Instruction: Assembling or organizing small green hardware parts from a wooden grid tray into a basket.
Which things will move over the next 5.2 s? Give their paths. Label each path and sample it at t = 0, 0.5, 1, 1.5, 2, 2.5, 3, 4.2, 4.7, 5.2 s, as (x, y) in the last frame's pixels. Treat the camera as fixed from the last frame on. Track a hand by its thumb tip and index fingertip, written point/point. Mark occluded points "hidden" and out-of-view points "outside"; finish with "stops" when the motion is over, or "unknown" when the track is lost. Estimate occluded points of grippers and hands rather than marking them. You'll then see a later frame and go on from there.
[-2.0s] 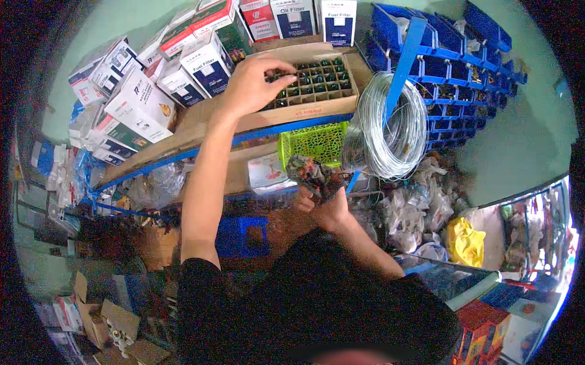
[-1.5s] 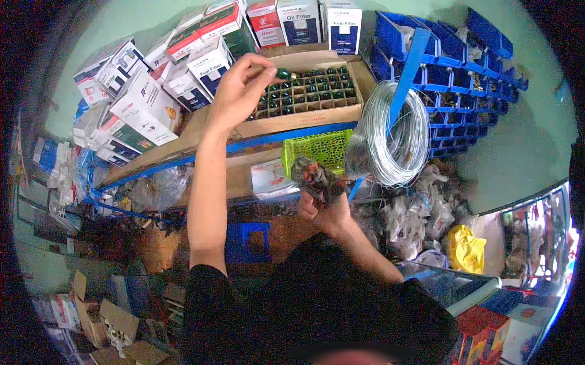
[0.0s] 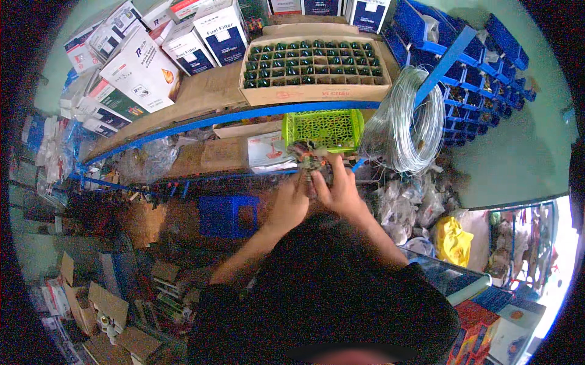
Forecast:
dirty grey and red rag: (311, 161) (328, 152) (315, 155) (316, 145) (317, 154) (314, 172) (329, 157) (314, 185) (320, 183) (316, 153)
lime green plastic basket: (323, 131) (323, 131) (323, 131) (323, 131) (323, 131) (323, 131) (325, 132) (299, 146) stops
small green bulb: hidden (307, 159) (294, 147) (314, 160) (311, 158) (300, 159) (292, 159) (287, 153) (289, 148) (301, 152)
left hand: (304, 177)/(309, 171) (304, 168)/(299, 159) (294, 159)/(288, 154) (307, 168)/(301, 161) (304, 173)/(303, 157) (296, 161)/(302, 161) (293, 163)/(288, 159) (284, 156)/(282, 155) (284, 150)/(284, 150) (303, 152)/(299, 149)
right hand: (310, 174)/(322, 151) (339, 153)/(320, 155) (329, 151)/(321, 159) (323, 157)/(321, 144) (323, 151)/(324, 143) (309, 175)/(314, 152) (325, 158)/(334, 143) (307, 179)/(311, 161) (324, 182)/(328, 166) (327, 149)/(321, 144)

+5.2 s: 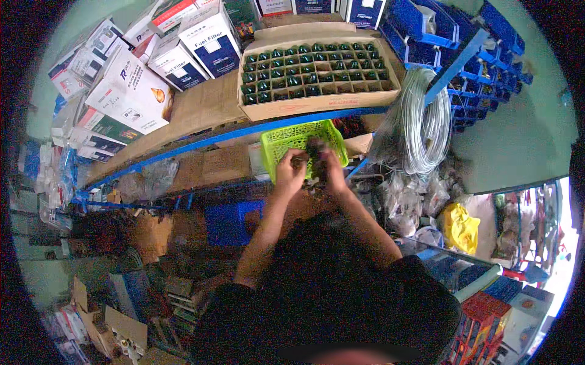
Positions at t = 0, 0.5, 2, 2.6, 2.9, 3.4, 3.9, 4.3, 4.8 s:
dirty grey and red rag: (318, 157) (321, 163) (333, 185) (333, 195) (341, 193) (343, 194) (336, 198) (248, 156) (262, 201)
small green bulb: hidden hidden hidden (296, 60) (316, 114) (330, 156) (325, 169) (317, 161) (289, 177)
left hand: (305, 158)/(300, 155) (296, 161)/(294, 158) (317, 64)/(305, 48) (283, 59)/(282, 49) (288, 109)/(294, 96) (307, 201)/(294, 153) (304, 204)/(296, 185) (217, 195)/(210, 172) (257, 178)/(239, 158)
right hand: (329, 152)/(322, 147) (318, 169)/(319, 147) (350, 168)/(320, 178) (349, 170)/(327, 175) (341, 169)/(342, 142) (342, 173)/(350, 151) (331, 189)/(345, 170) (325, 175)/(339, 169) (299, 198)/(301, 188)

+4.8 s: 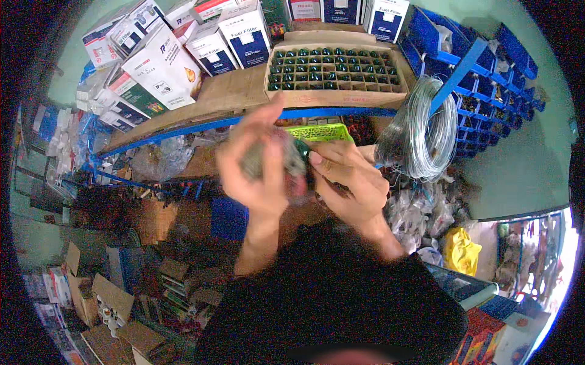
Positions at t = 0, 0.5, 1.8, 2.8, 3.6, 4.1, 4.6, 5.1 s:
dirty grey and red rag: (277, 162) (305, 207) (301, 181) (300, 151) (276, 62) (285, 55) (277, 137) (263, 177)
small green bulb: (303, 151) hidden hidden (329, 145) (306, 64) hidden hidden hidden
small green bulb: hidden hidden hidden hidden hidden (309, 59) (329, 138) (314, 145)
left hand: (277, 139)/(263, 123) (326, 195)/(311, 176) (328, 164)/(317, 150) (327, 155)/(327, 129) (301, 65)/(296, 59) (303, 62)/(299, 55) (303, 136)/(302, 123) (235, 151)/(258, 155)
right hand: (310, 173)/(313, 159) (314, 187)/(316, 174) (323, 159)/(319, 179) (350, 136)/(339, 167) (350, 161)/(338, 166) (344, 162)/(336, 165) (334, 151)/(337, 130) (323, 151)/(322, 138)

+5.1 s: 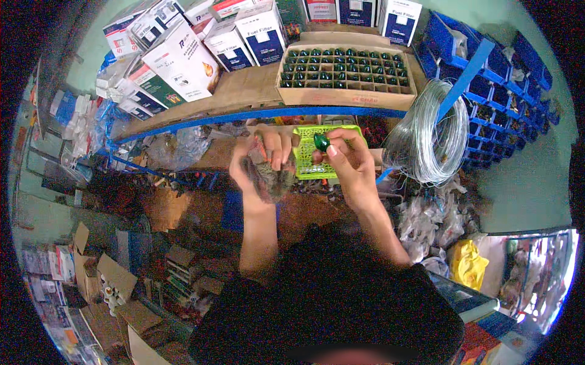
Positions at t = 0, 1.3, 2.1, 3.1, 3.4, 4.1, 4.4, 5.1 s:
dirty grey and red rag: (270, 169) (310, 145) (306, 155) (300, 166) (306, 177) (292, 172) (302, 162) (270, 70)
small green bulb: (322, 142) (320, 153) hidden (314, 163) (317, 178) (321, 162) (325, 153) (308, 49)
left hand: (245, 143)/(267, 148) (312, 161)/(294, 140) (306, 172)/(299, 151) (309, 174)/(299, 160) (308, 183)/(303, 170) (312, 175)/(309, 151) (316, 157)/(316, 138) (303, 52)/(302, 43)
right hand: (330, 149)/(330, 136) (324, 160)/(324, 157) (316, 165)/(318, 167) (321, 167)/(324, 165) (322, 171)/(325, 183) (332, 174)/(334, 160) (341, 174)/(347, 153) (326, 204)/(326, 184)

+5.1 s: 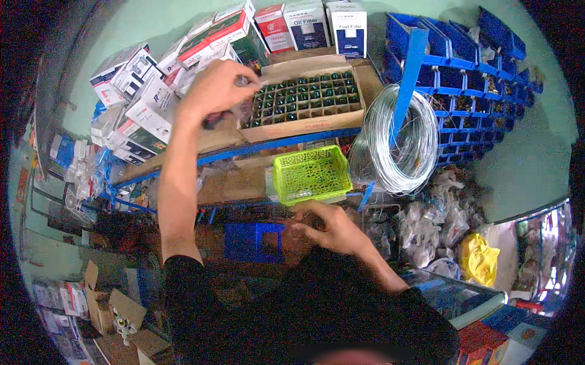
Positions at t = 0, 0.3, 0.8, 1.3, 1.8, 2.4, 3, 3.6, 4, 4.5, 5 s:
dirty grey and red rag: (230, 113) (227, 120) (236, 117) (245, 186) (295, 173) (288, 192) (283, 209) (281, 203) (291, 191) (282, 191) (273, 187)
small green bulb: hidden hidden (268, 97) (283, 162) (295, 192) (298, 193) hidden hidden hidden (288, 198) (283, 198)
left hand: (255, 91)/(255, 82) (247, 103)/(247, 98) (259, 101)/(257, 95) (264, 166)/(266, 154) (277, 197)/(289, 179) (285, 210)/(286, 183) (294, 209)/(288, 192) (291, 205)/(286, 188) (275, 189)/(280, 181) (270, 186)/(277, 184) (262, 184)/(268, 183)
right hand: (298, 228)/(296, 210) (296, 229)/(293, 211) (298, 221)/(294, 207) (298, 177)/(302, 156) (301, 195)/(306, 187) (302, 200)/(309, 193) (301, 202)/(307, 198) (305, 198)/(307, 201) (301, 200)/(305, 191) (297, 200)/(299, 199) (296, 207)/(298, 197)

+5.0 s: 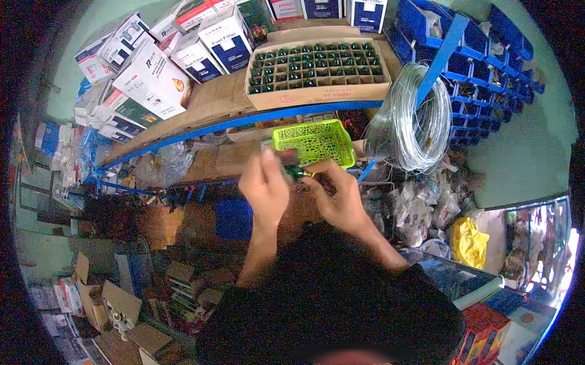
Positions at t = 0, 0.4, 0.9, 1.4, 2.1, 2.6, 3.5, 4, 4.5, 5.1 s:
dirty grey and red rag: (283, 160) (295, 167) (270, 183) (241, 60) (233, 78) (239, 76) (329, 137) (292, 144) (286, 159) (297, 137)
small green bulb: (294, 172) (298, 174) (301, 171) (270, 51) hidden hidden hidden hidden hidden hidden
small green bulb: hidden hidden hidden hidden hidden (265, 70) (335, 139) (303, 153) (294, 162) hidden
left hand: (272, 156)/(277, 156) (279, 151)/(279, 162) (292, 181)/(289, 160) (258, 52)/(259, 41) (257, 72)/(254, 64) (256, 71)/(256, 64) (302, 138)/(315, 113) (279, 127)/(296, 128) (271, 145)/(280, 143) (298, 172)/(292, 146)
right hand: (308, 181)/(311, 171) (306, 187)/(310, 176) (314, 181)/(318, 168) (308, 193)/(312, 172) (317, 189)/(319, 172) (322, 185)/(325, 169) (332, 159)/(339, 144) (319, 165)/(319, 151) (310, 173)/(308, 161) (300, 169)/(302, 159)

